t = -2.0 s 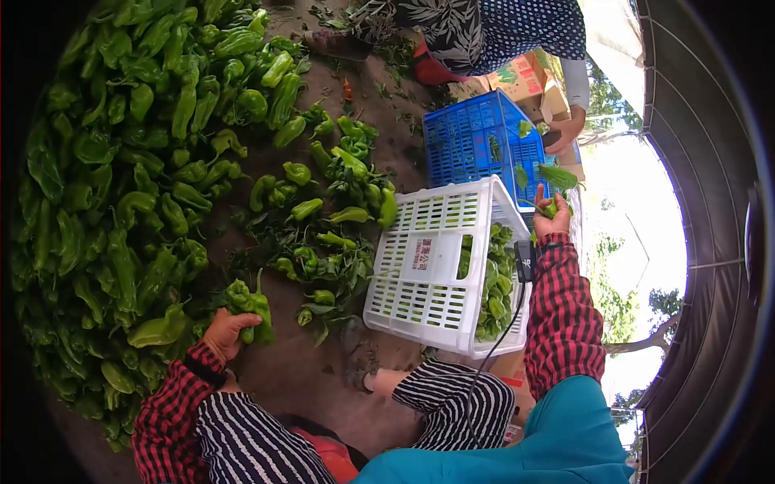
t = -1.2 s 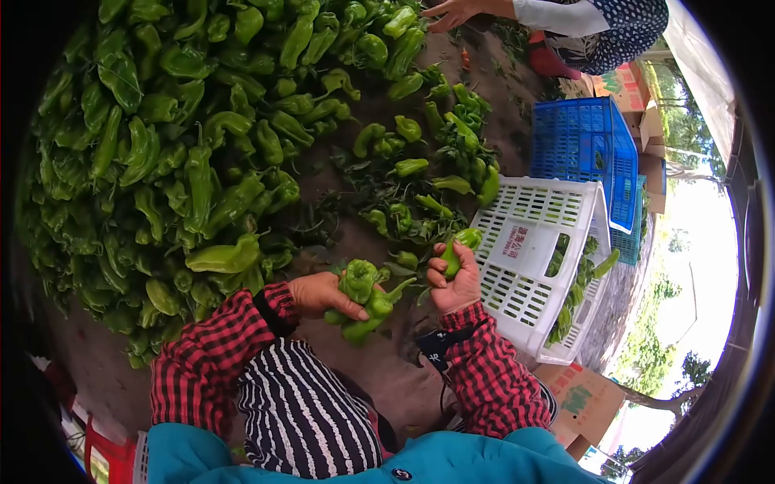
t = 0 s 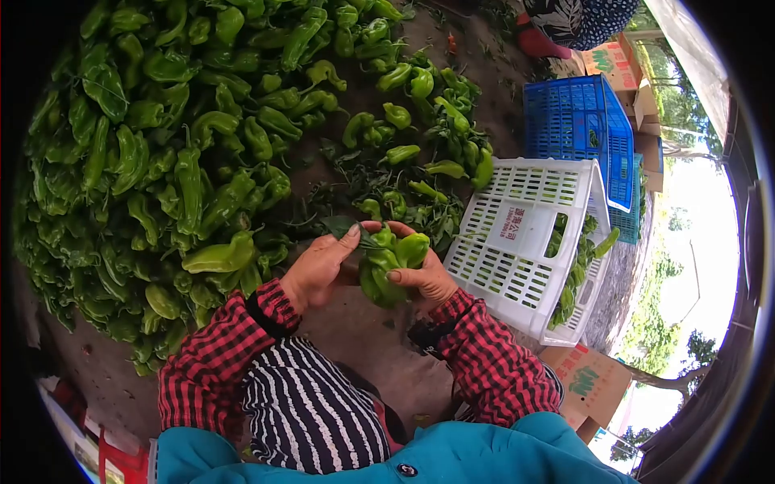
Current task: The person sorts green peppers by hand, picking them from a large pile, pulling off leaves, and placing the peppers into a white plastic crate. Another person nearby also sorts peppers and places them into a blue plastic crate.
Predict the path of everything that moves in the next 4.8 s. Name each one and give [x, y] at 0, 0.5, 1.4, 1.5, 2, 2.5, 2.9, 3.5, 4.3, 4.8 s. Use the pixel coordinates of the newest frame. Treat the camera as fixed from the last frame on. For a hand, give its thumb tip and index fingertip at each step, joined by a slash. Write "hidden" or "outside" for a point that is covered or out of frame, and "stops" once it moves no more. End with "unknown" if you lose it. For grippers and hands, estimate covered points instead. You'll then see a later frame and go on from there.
bunch of green peppers: [390, 266] [376, 297] [620, 293] [599, 299] hidden hidden hidden hidden hidden hidden
pair of long green peppers: hidden hidden hidden hidden [205, 200] [234, 186] [347, 219] [337, 253] [535, 298] hidden
left hand: [356, 224]/[378, 227] [299, 190]/[327, 195] [328, 253]/[323, 239] [312, 256]/[310, 243] [194, 261]/[170, 243] [238, 207]/[218, 182] [315, 245]/[309, 221] [322, 289]/[327, 272] [235, 234]/[228, 204] [218, 249]/[223, 222]
right hand: [392, 278]/[386, 219] [375, 309]/[372, 251] [622, 289]/[631, 264] [610, 297]/[619, 276] [421, 242]/[408, 208] [282, 210]/[261, 174] [371, 220]/[373, 205] [343, 273]/[327, 247] [552, 318]/[531, 291] [610, 261]/[629, 240]

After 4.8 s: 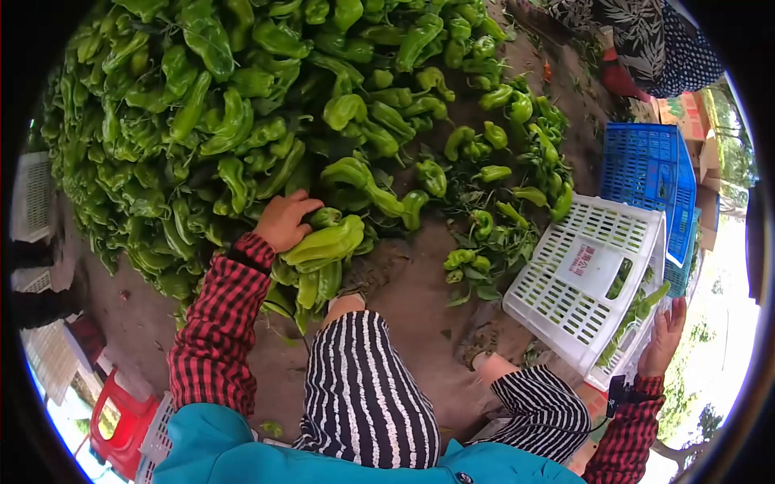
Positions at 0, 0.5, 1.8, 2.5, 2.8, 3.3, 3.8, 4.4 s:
handful of long green peppers: hidden hidden [357, 222] [369, 238] [402, 252] [433, 286] [408, 306] [424, 297]
long green pepper: hidden hidden [355, 174] [355, 174] [356, 170] [358, 195] [402, 236] [422, 277]
left hand: [308, 230]/[317, 205] [355, 263]/[361, 234] [343, 242]/[339, 211] [347, 257]/[354, 249] [348, 207]/[353, 187] [345, 223]/[334, 190] [382, 238]/[396, 227] [347, 222]/[350, 195]
right hand: [661, 311]/[680, 295] [370, 289]/[386, 228] [457, 260]/[450, 249] [391, 247]/[398, 226] [419, 275]/[434, 245] [468, 276]/[454, 257] [432, 265]/[432, 239] [442, 269]/[426, 259]

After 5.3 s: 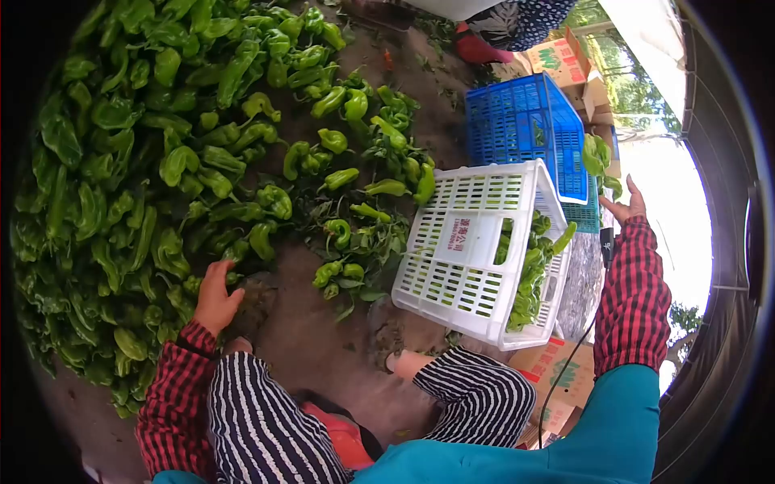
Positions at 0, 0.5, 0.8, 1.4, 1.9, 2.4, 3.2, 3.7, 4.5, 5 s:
bunch of green peppers: hidden hidden hidden hidden hidden hidden [587, 361] [496, 330] [466, 307] [472, 324]
left hand: [239, 292]/[231, 263] [219, 261]/[206, 231] [231, 273]/[215, 234] [237, 272]/[215, 230] [237, 275]/[222, 225] [238, 287]/[226, 239] [636, 339]/[602, 305] [530, 314]/[492, 295] [501, 350]/[477, 293] [432, 288]/[453, 278]
right hand: [626, 173]/[615, 180] [483, 281]/[513, 236] [493, 268]/[533, 236] [494, 268]/[534, 236] [496, 269]/[533, 237] [495, 267]/[530, 236] [491, 264]/[522, 232] [496, 269]/[531, 237] [446, 315]/[435, 277] [509, 343]/[491, 292]

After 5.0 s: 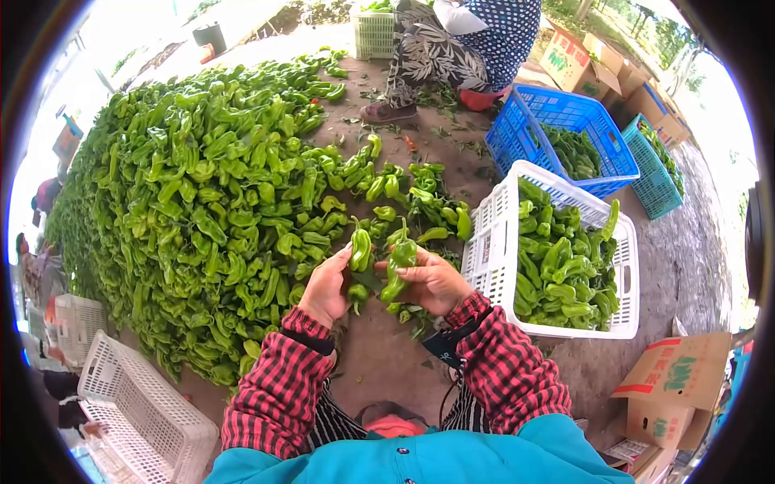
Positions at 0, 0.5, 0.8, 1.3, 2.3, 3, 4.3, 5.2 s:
bunch of green peppers: [381, 264] [385, 273] [421, 236] [386, 294] [480, 228] hidden hidden hidden
left hand: [345, 243]/[366, 242] [364, 257]/[386, 260] [357, 256]/[376, 261] [366, 262]/[367, 254] [347, 244]/[359, 249] [371, 257]/[378, 258] [390, 263]/[395, 262] [391, 261]/[394, 261]
right hand: [400, 269]/[391, 246] [403, 255]/[380, 246] [434, 228]/[415, 220] [388, 298]/[375, 296] [487, 226]/[473, 214] [500, 215]/[478, 218] [446, 218]/[431, 222] [443, 218]/[426, 222]

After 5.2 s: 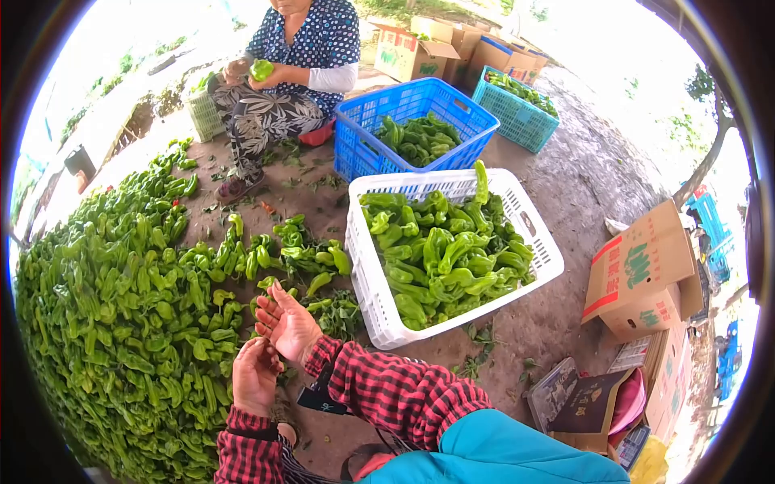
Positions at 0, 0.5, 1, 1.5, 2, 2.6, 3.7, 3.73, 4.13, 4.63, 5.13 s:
left hand: [257, 340]/[262, 339] [259, 341]/[262, 339] [246, 340]/[247, 336] [245, 353]/[247, 350] [228, 357]/[235, 349] [240, 352]/[247, 343] [241, 341]/[246, 333] [241, 341]/[246, 333] [242, 338]/[247, 331] [239, 327]/[243, 321] unknown
right hand: [279, 284]/[272, 291] [277, 285]/[273, 293] [386, 203]/[404, 173] [426, 172]/[442, 140] [426, 159]/[435, 131] [428, 160]/[434, 132] [425, 154]/[435, 136] [429, 155]/[436, 136] [441, 154]/[439, 131] [438, 145]/[438, 127] [436, 143]/[436, 127]

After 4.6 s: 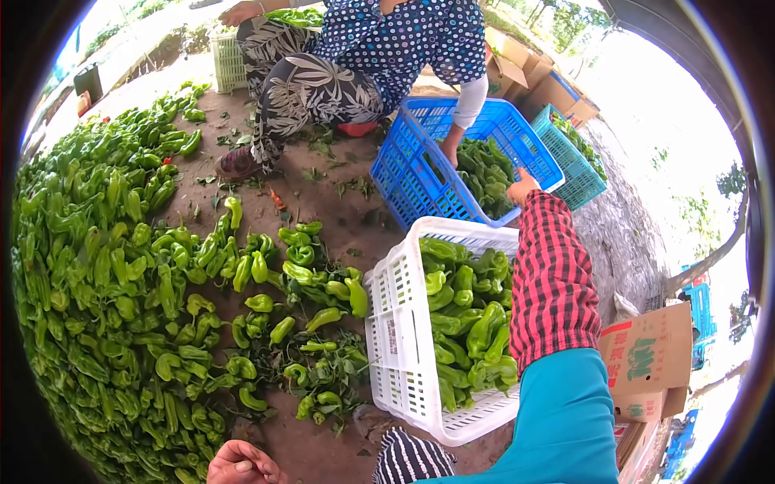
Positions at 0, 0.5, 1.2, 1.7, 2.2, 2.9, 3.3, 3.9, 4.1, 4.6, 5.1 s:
white plastic crate: [454, 327] [454, 327] [454, 327] [477, 323] [492, 337] [482, 343] [485, 345] [487, 358] [491, 362] [479, 361] [446, 396]
right hand: [511, 192]/[514, 169] [511, 189]/[513, 168] [442, 226]/[446, 202] [428, 436]/[413, 410] [427, 428]/[413, 406] [418, 436]/[436, 426] [420, 426]/[437, 414] [420, 429]/[437, 414] [423, 428]/[439, 414] [423, 430]/[440, 413] [343, 442]/[341, 421]

